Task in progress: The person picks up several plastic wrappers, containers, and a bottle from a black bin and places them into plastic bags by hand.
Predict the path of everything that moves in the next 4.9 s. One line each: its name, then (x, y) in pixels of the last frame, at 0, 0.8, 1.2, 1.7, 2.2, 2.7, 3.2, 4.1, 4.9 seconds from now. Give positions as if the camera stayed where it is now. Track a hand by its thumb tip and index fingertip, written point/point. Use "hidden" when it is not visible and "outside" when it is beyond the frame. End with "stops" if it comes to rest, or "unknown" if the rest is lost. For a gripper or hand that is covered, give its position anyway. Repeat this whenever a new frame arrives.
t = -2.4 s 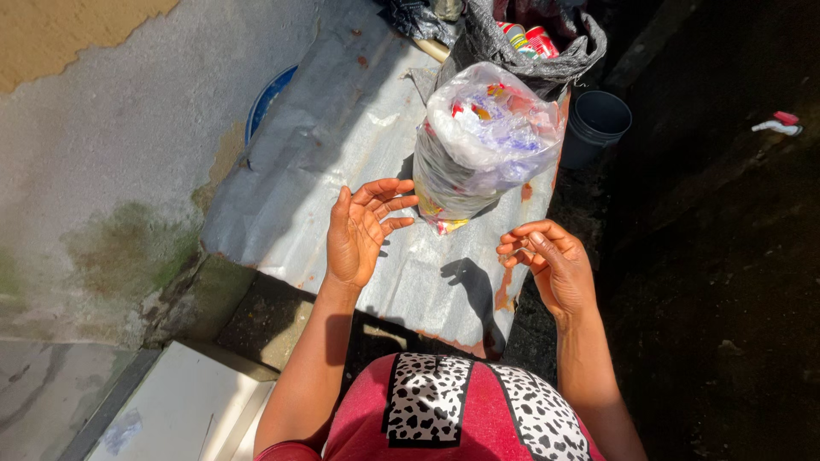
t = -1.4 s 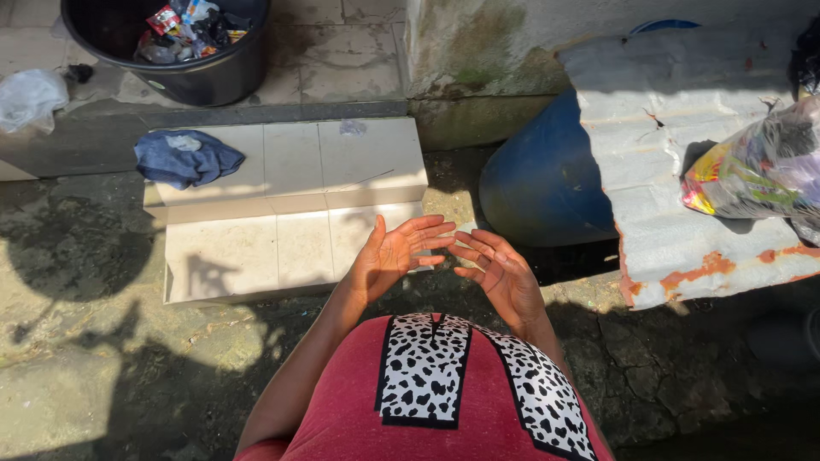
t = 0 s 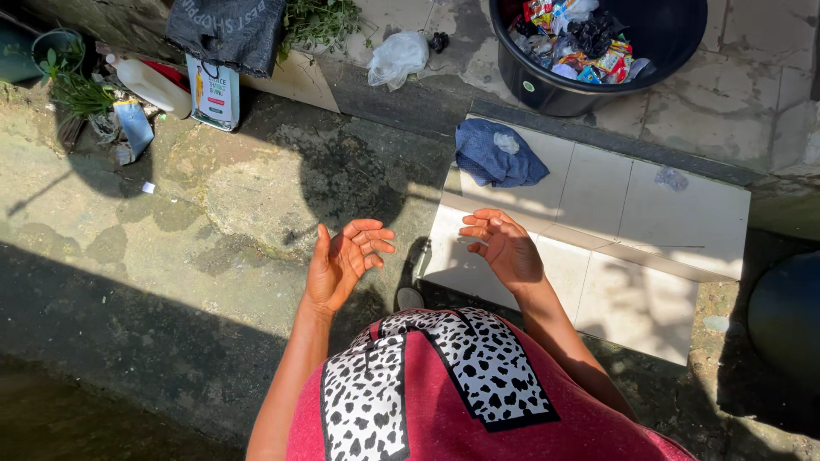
crumpled black plastic bag with red-yellow wrapper: (594, 33) (594, 33) (594, 33) (594, 33) (594, 33) (594, 33) (562, 1) outside outside
left hand: (319, 227)/(377, 227) (378, 84)/(390, 98) (379, 39)/(382, 46) (386, 29)/(387, 40) (445, 10)/(447, 17) (458, 42)/(459, 47) (493, 39)/(493, 43) (478, 42)/(480, 48) outside/(522, 5)
right hand: (500, 224)/(479, 214) (471, 139)/(462, 132) (427, 97)/(421, 91) (418, 102)/(415, 96) (488, 97)/(486, 94) (487, 83)/(490, 82) (527, 56)/(563, 57) (467, 47)/(507, 34) outside

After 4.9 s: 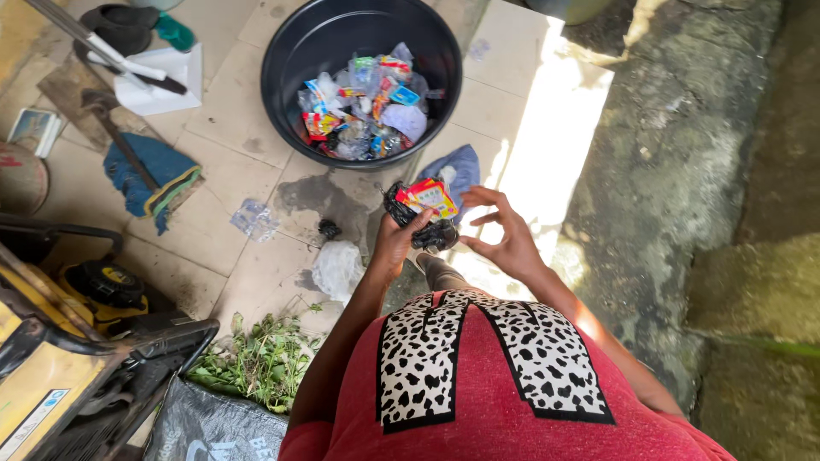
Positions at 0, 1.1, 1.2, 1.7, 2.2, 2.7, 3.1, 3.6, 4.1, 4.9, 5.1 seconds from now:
crumpled black plastic bag with red-yellow wrapper: (423, 211) outside outside outside outside outside outside outside outside hidden hidden
left hand: (428, 212)/(429, 200) outside outside outside outside outside outside outside outside outside outside
right hand: (459, 241)/(471, 187) outside outside outside outside outside outside outside outside outside outside

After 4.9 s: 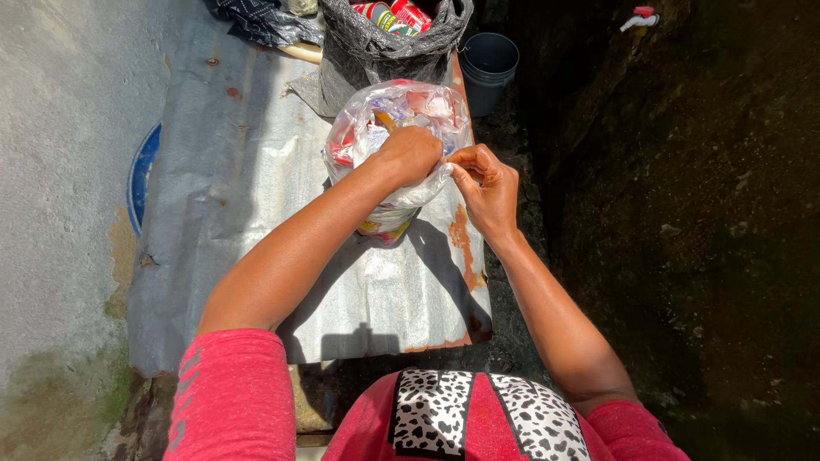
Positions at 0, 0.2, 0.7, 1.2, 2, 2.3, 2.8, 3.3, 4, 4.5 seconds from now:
left hand: (425, 164)/(423, 162) (425, 161)/(420, 162) (378, 188)/(392, 151) outside outside outside unknown
right hand: (450, 166)/(451, 162) (443, 163)/(445, 159) (477, 207)/(484, 167) outside/(542, 460) outside outside outside outside outside outside

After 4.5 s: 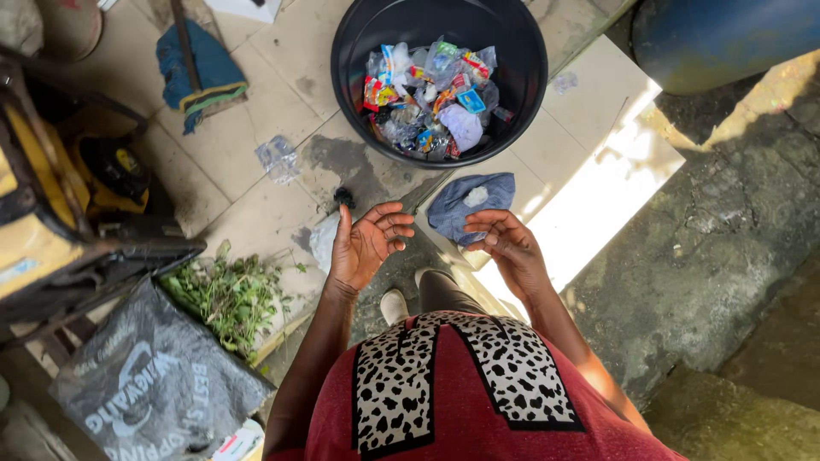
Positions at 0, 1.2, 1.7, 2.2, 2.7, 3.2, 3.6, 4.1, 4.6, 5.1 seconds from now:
red and yellow snack wrapper: (475, 67) (400, 77) (420, 51) (427, 70) (452, 123) (595, 326) outside outside outside outside
crumpled whitish plastic wrapper: (487, 58) (410, 74) (404, 61) (401, 58) (409, 111) (516, 267) (668, 452) outside outside outside
left hand: (339, 204)/(400, 207) (358, 114)/(378, 126) (373, 103)/(383, 114) (415, 119)/(410, 70) (411, 133)/(416, 120) (494, 256)/(505, 230) (625, 399)/(647, 368) outside outside outside
right hand: (488, 236)/(478, 218) (415, 107)/(412, 85) (416, 91)/(423, 78) (421, 118)/(431, 101) (452, 149)/(460, 133) (565, 295)/(588, 268) (669, 443)/(730, 424) outside outside outside

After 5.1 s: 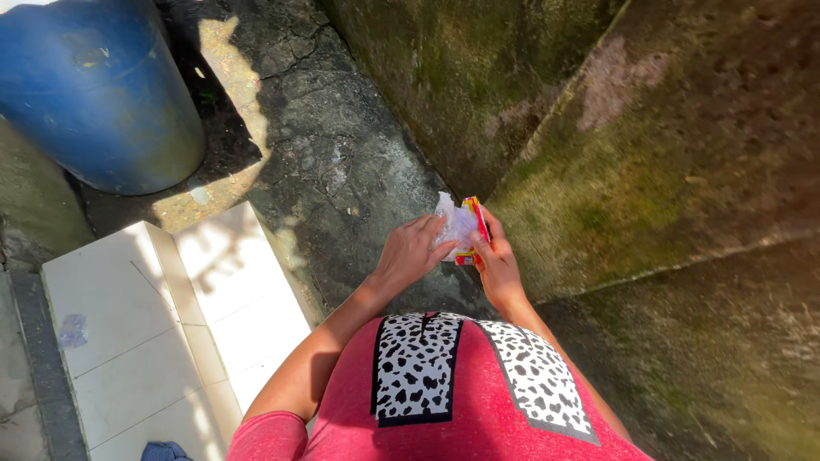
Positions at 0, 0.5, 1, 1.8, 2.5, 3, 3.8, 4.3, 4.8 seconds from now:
red and yellow snack wrapper: (474, 228) (425, 106) (381, 20) outside outside hidden hidden hidden hidden
crumpled whitish plastic wrapper: (455, 224) (411, 115) (374, 35) outside outside hidden hidden hidden hidden
left hand: (455, 246)/(443, 221) (419, 137)/(400, 103) (367, 31)/(335, 19) outside outside outside outside (306, 65)/(261, 78) (416, 174)/(355, 188)
right hand: (473, 235)/(476, 208) (406, 121)/(415, 91) (375, 37)/(369, 20) outside outside outside outside (263, 46)/(271, 68) (293, 137)/(302, 148)

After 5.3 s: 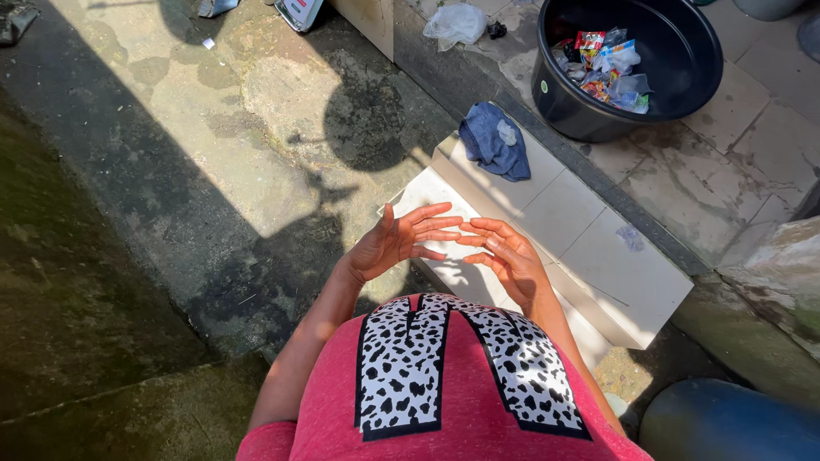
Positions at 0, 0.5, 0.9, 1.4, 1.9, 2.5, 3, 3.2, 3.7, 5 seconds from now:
clear plastic wrapper: (628, 90) (628, 90) (628, 90) (628, 90) (628, 90) (628, 90) (628, 90) (628, 90) (531, 50) (427, 105)
left hand: (383, 208)/(450, 206) (333, 32)/(404, 62) outside outside outside outside outside (527, 8)/outside (529, 34)/(538, 30) outside
right hand: (489, 237)/(473, 224) (445, 99)/(436, 96) (419, 21)/(412, 21) outside outside outside outside/(549, 9) (525, 20)/(553, 28) (528, 37)/(534, 35) (399, 21)/(411, 33)

